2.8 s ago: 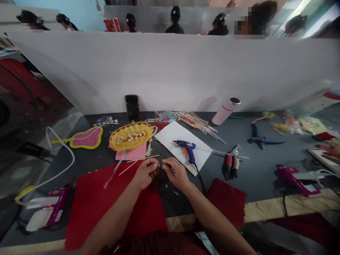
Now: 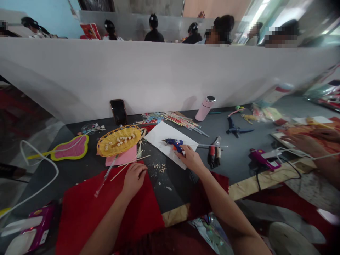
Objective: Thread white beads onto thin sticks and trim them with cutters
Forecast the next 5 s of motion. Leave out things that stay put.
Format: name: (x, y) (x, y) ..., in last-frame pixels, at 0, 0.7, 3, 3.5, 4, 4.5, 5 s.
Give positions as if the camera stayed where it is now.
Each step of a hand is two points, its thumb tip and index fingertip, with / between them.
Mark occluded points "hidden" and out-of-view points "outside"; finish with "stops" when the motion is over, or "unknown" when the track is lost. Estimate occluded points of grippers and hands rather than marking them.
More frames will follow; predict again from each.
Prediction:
red-handled cutters: (212, 151) (212, 151) (222, 151) (159, 173) (178, 168) (180, 157) (163, 139)
blue hot glue gun: (176, 144) (176, 144) (173, 136) stops
thin wooden stick: (138, 160) (138, 160) (138, 160) (138, 160) (138, 160) (138, 161) (140, 136)
left hand: (145, 171)/(148, 170) (146, 172)/(149, 171) (145, 170)/(147, 165) (156, 175)/(157, 168) (144, 174)/(146, 167) (146, 160)/(147, 158) (141, 142)/(143, 139)
right hand: (178, 153)/(179, 146) (182, 160)/(180, 154) (216, 163)/(208, 160) (162, 191)/(160, 181) (173, 179)/(173, 177) (174, 167)/(171, 162) (167, 149)/(162, 146)

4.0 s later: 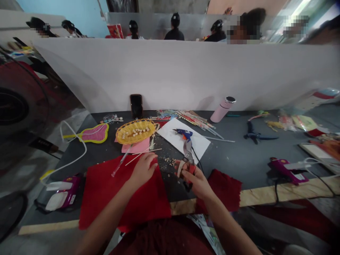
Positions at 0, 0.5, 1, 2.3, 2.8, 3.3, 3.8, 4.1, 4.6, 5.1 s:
red-handled cutters: (190, 162) (193, 152) (178, 133) (171, 137) (178, 133) (171, 135) (170, 136) stops
thin wooden stick: (149, 151) (151, 152) (158, 128) (152, 132) (154, 131) (153, 130) (152, 131) (152, 131) (156, 133) (156, 133)
left hand: (156, 163)/(159, 157) (158, 152)/(159, 150) (159, 131)/(161, 129) (158, 129)/(158, 129) (156, 128)/(157, 128) (156, 128)/(156, 128) (158, 129)/(159, 130) (158, 129)/(158, 131) (160, 130)/(161, 132) (161, 131)/(161, 133)
right hand: (185, 171)/(185, 169) (187, 159)/(185, 155) (181, 142)/(177, 138) (179, 144)/(173, 142) (181, 140)/(177, 138) (179, 140)/(174, 138) (178, 142)/(173, 140) (178, 143)/(172, 141) (179, 145)/(169, 130) (179, 146)/(168, 132)

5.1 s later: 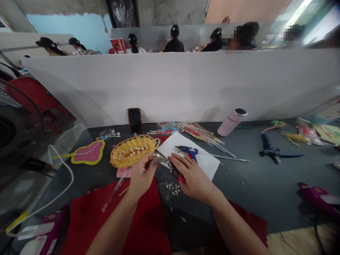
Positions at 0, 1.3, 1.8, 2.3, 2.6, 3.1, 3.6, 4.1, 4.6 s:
red-handled cutters: (172, 166) (186, 156) (185, 158) (183, 157) (182, 157) (181, 159) (181, 159) (182, 159) (189, 150)
thin wooden stick: (154, 159) hidden hidden hidden hidden hidden hidden hidden (149, 150)
left hand: (158, 160)/(160, 161) (137, 150)/(137, 151) (141, 148)/(142, 150) (141, 148)/(142, 149) (141, 148)/(142, 149) (142, 148)/(142, 149) (141, 148)/(142, 149) (141, 148)/(142, 150) (152, 151)/(152, 149)
right hand: (182, 177)/(168, 158) (188, 164)/(182, 148) (189, 165)/(181, 149) (189, 166)/(180, 150) (189, 166)/(179, 151) (188, 167)/(178, 152) (189, 167)/(178, 153) (189, 166)/(180, 152) (188, 155)/(191, 157)

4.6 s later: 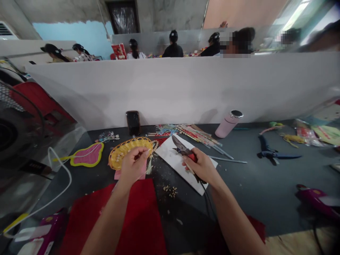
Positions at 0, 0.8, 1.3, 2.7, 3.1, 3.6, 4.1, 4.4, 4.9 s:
red-handled cutters: (185, 152) (175, 152) (167, 160) (167, 163) (167, 164) (168, 164) (168, 167) (166, 167) (169, 164)
thin wooden stick: (146, 151) (147, 152) (146, 150) (151, 156) (151, 157) (152, 158) (152, 160) (150, 160) (153, 159)
left hand: (148, 153)/(148, 151) (149, 154)/(150, 151) (147, 150)/(148, 149) (156, 157)/(157, 158) (155, 158)/(156, 160) (156, 159)/(157, 159) (157, 162)/(157, 167) (156, 161)/(156, 167) (156, 161)/(158, 163)
right hand: (183, 156)/(187, 158) (175, 166)/(171, 156) (175, 170)/(169, 165) (177, 173)/(168, 154) (175, 173)/(165, 156) (176, 172)/(165, 157) (178, 176)/(165, 158) (176, 176)/(163, 159) (178, 173)/(167, 156)

